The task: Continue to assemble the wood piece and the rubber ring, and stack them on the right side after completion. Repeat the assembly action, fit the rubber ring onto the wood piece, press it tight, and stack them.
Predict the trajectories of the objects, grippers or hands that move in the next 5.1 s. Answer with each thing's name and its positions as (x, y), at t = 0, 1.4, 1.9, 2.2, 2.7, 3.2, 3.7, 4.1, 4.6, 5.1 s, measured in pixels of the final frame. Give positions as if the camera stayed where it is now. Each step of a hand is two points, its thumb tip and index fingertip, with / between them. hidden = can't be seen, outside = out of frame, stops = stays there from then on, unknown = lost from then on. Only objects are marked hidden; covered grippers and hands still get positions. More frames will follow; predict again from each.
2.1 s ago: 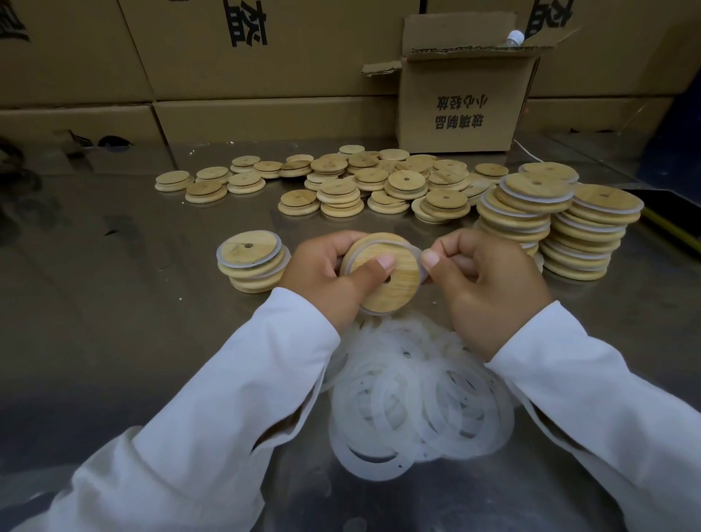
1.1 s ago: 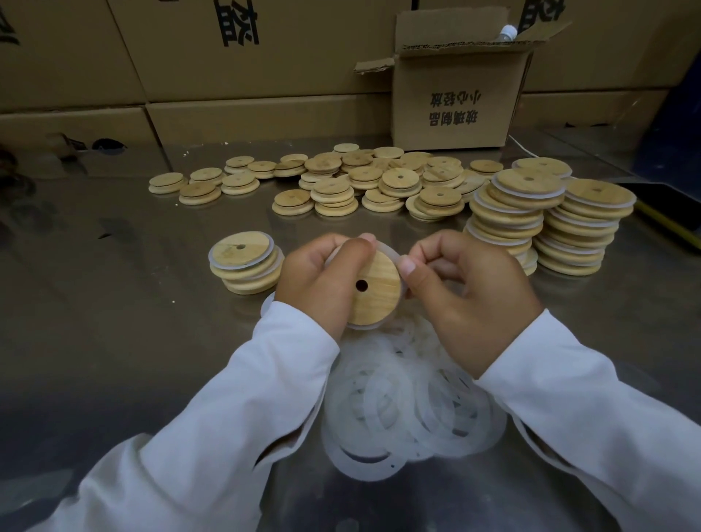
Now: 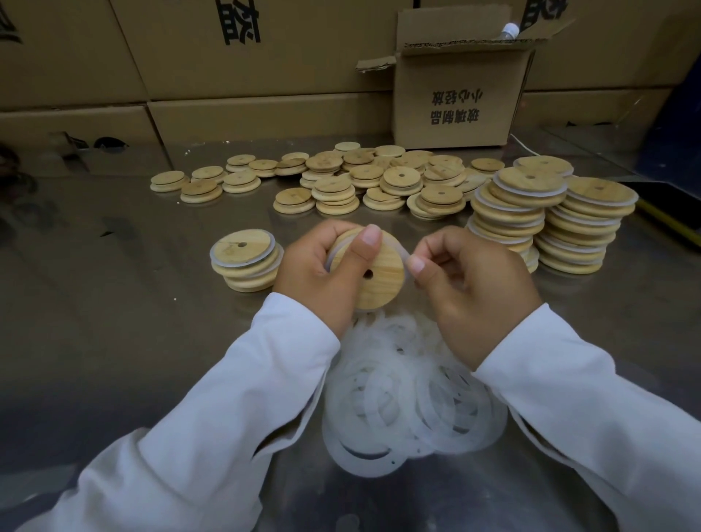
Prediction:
round wooden lid: (368, 270) (372, 243) (355, 242) (227, 199) (238, 236) stops
translucent rubber ring: (370, 265) (372, 244) (355, 242) (227, 201) (238, 236) stops
round wooden lid: (441, 196) (441, 196) (441, 196) (441, 196) (441, 196) (441, 196) (453, 182) (360, 190) (362, 253) (340, 255)
left hand: (379, 223)/(381, 242) (382, 241)/(375, 220) (354, 225)/(353, 215) (224, 175)/(213, 169) (220, 193)/(196, 190) (427, 293)/(410, 309) (429, 285)/(405, 307) (340, 187)/(325, 212) (352, 215)/(335, 205) (324, 231)/(313, 224)
right hand: (407, 255)/(410, 271) (405, 249)/(405, 235) (418, 243)/(422, 225) (404, 261)/(401, 246) (419, 259)/(413, 247) (398, 214)/(380, 203) (418, 201)/(447, 180) (341, 200)/(347, 148) (339, 287)/(332, 202) (371, 299)/(400, 310)

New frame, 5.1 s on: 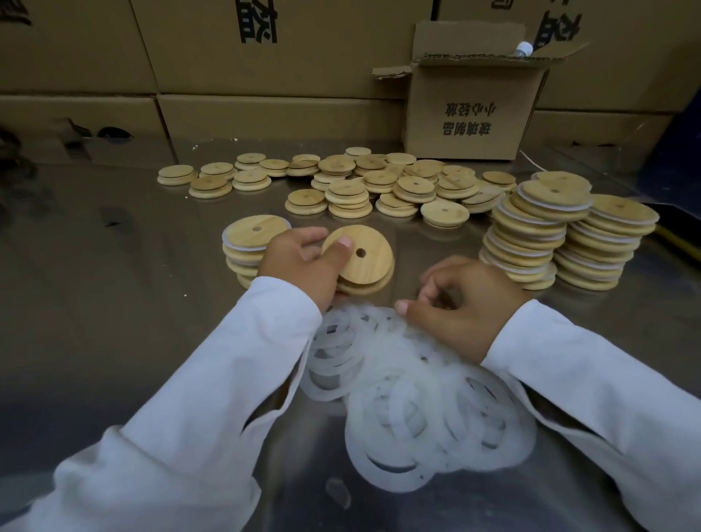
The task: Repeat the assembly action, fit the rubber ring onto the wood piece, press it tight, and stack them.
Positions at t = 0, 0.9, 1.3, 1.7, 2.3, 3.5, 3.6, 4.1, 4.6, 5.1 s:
round wooden lid: (359, 259) (351, 245) (382, 261) (389, 270) (401, 262) (392, 249) (391, 246) (386, 235) (391, 246) (393, 268)
translucent rubber ring: hidden (436, 214) (389, 259) (388, 269) (403, 255) (394, 248) (392, 245) (388, 234) (394, 246) (396, 269)
left hand: (345, 233)/(332, 226) (354, 225)/(358, 223) (352, 215)/(384, 236) (379, 238)/(402, 247) (389, 231)/(413, 233) (397, 248)/(395, 228) (393, 247)/(393, 225) (382, 235)/(388, 211) (396, 248)/(391, 237) (403, 256)/(412, 260)
right hand: (392, 305)/(420, 318) (460, 196)/(476, 194) (416, 244)/(413, 243) (403, 244)/(407, 256) (423, 226)/(427, 239) (420, 233)/(424, 237) (420, 230)/(426, 235) (418, 227)/(426, 231) (421, 236)/(428, 247) (425, 240)/(426, 248)

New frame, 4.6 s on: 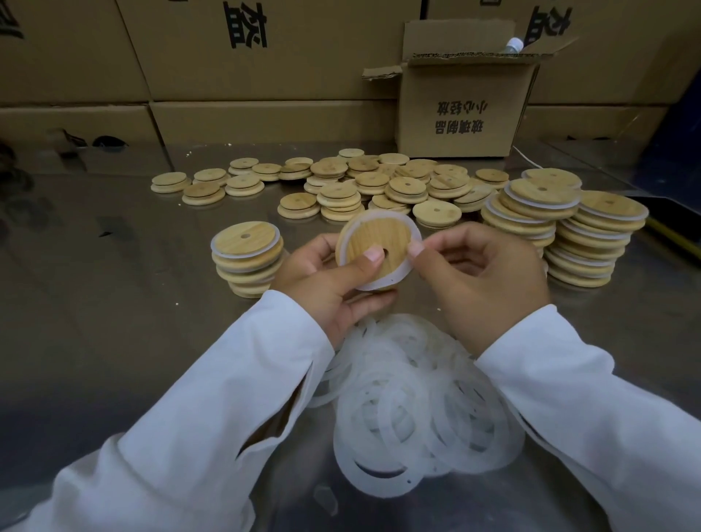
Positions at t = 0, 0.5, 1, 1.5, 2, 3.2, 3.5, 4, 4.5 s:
round wooden lid: (378, 250) (381, 272) (377, 260) (384, 252) (384, 260) (379, 265) (378, 258) (370, 254) (362, 266)
translucent rubber ring: (380, 250) (383, 273) (378, 261) (384, 253) (384, 261) (382, 266) (379, 258) (371, 254) (365, 266)
left hand: (382, 252)/(378, 241) (390, 260)/(398, 263) (371, 257)/(388, 245) (383, 249)/(398, 234) (391, 259)/(389, 241) (387, 266)/(383, 249) (381, 258)/(379, 242) (384, 260)/(371, 243) (383, 252)/(382, 243)
right hand: (407, 239)/(413, 250) (411, 243)/(411, 251) (410, 235)/(413, 249) (410, 229)/(426, 229) (410, 238)/(418, 247) (415, 246)/(412, 255) (417, 241)/(415, 249) (398, 248)/(404, 256) (398, 257)/(407, 269)

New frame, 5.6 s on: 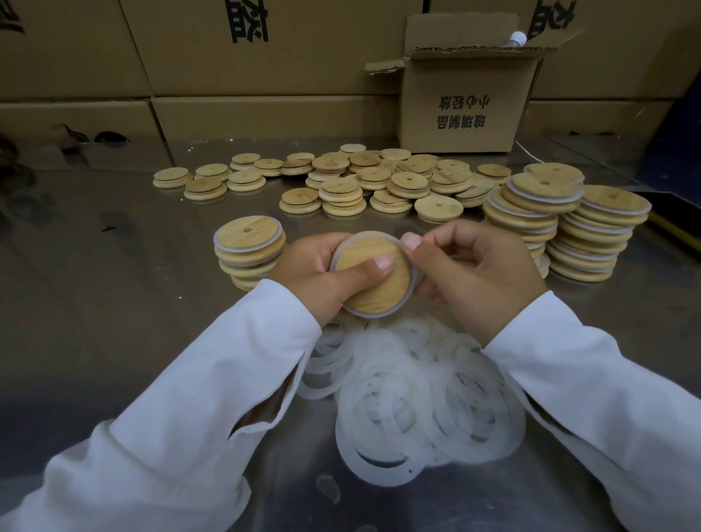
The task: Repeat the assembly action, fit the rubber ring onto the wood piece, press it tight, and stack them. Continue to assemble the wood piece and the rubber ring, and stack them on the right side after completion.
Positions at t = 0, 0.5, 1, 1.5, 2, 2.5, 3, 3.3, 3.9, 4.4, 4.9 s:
round wooden lid: (373, 274) (324, 214) (241, 217) stops
translucent rubber ring: (373, 274) (324, 214) (241, 218) stops
round wooden lid: (439, 208) (439, 208) (439, 208) (439, 208) (438, 205) (437, 203) (403, 228) (393, 259) (348, 232) (337, 243) (387, 280)
translucent rubber ring: hidden hidden hidden hidden hidden hidden hidden hidden hidden (396, 254) (387, 276)
left hand: (393, 263)/(393, 250) (349, 196)/(335, 189) (233, 188)/(224, 202) (420, 288)/(419, 304) (410, 279)/(411, 282) (408, 264)/(405, 270) (386, 239)/(388, 218) (399, 268)/(397, 240) (355, 222)/(356, 217) (346, 229)/(350, 227) (407, 256)/(416, 249)
right hand: (398, 231)/(407, 254) (414, 231)/(415, 253) (404, 243)/(411, 254) (402, 252)/(416, 231) (400, 185)/(397, 178) (428, 211)/(450, 201) (366, 202)/(379, 223) (400, 223)/(370, 259) (381, 313)/(394, 311) (402, 247)/(419, 244) (393, 235)/(409, 241)

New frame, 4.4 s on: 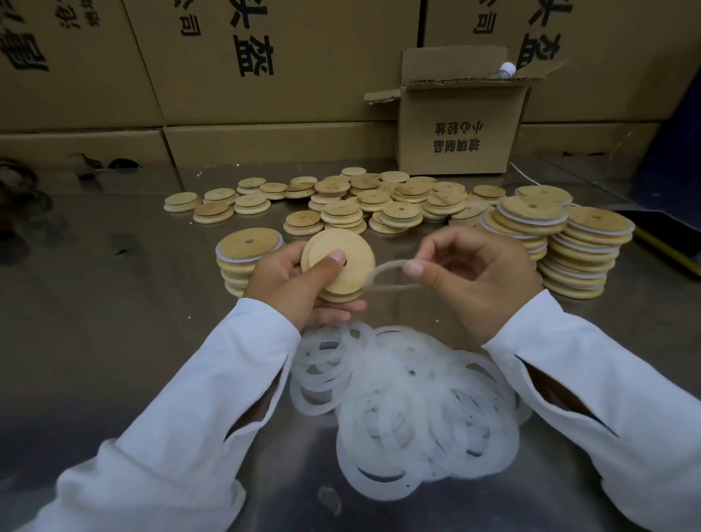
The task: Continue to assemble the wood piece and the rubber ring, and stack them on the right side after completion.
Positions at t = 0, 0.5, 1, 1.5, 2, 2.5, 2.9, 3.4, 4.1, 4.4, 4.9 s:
round wooden lid: (337, 264) (383, 300) (380, 298) (380, 299) (385, 296) (380, 298) (379, 293) (380, 299) (374, 279) stops
translucent rubber ring: (392, 275) (383, 296) (380, 297) (380, 298) (386, 290) (382, 290) (381, 286) (378, 296) (375, 279) stops
left hand: (346, 252)/(350, 249) (401, 277)/(411, 270) (388, 282)/(410, 270) (389, 276)/(411, 272) (382, 268)/(408, 271) (372, 263)/(395, 277) (365, 255)/(393, 269) (382, 279)/(388, 270) (369, 260)/(377, 251) (368, 264)/(377, 256) (370, 262)/(372, 253)
right hand: (398, 269)/(412, 266) (389, 258)/(403, 263) (390, 257)/(402, 268) (387, 268)/(393, 266) (401, 252)/(405, 261) (400, 258)/(405, 267) (401, 254)/(404, 265) (400, 259)/(404, 272) (402, 250)/(406, 264) (400, 258)/(406, 271) (387, 280)/(402, 295)

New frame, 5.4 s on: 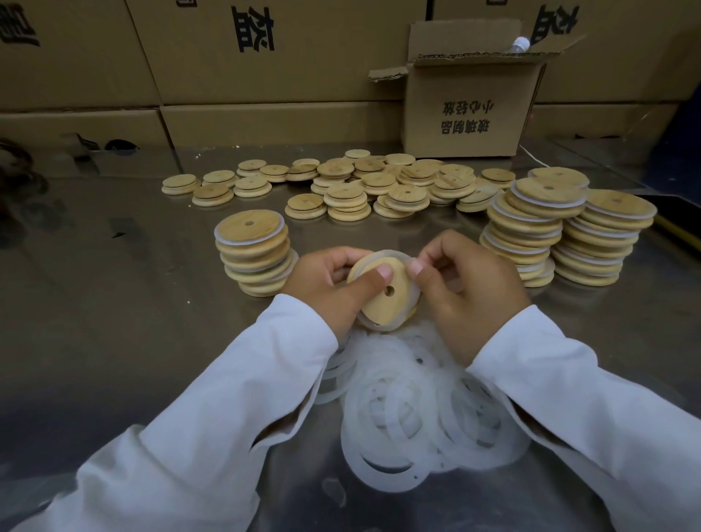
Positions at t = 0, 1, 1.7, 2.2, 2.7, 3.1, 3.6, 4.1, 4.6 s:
round wooden lid: (383, 290) (378, 266) (374, 260) (387, 261) (381, 259) (372, 255) (375, 259) (371, 255) (378, 249)
translucent rubber ring: (384, 290) (379, 267) (375, 261) (389, 261) (383, 260) (373, 255) (379, 259) (372, 255) (378, 249)
left hand: (390, 265)/(392, 259) (373, 243)/(382, 235) (377, 242)/(377, 227) (395, 266)/(387, 239) (385, 252)/(388, 236) (373, 245)/(380, 239) (381, 251)/(379, 245) (372, 247)/(374, 238) (377, 248)/(373, 234)
right hand: (406, 261)/(412, 272) (410, 245)/(413, 261) (400, 252)/(416, 248) (417, 241)/(422, 251) (418, 237)/(418, 252) (403, 245)/(416, 251) (415, 244)/(420, 258) (409, 242)/(412, 257) (405, 244)/(411, 254)

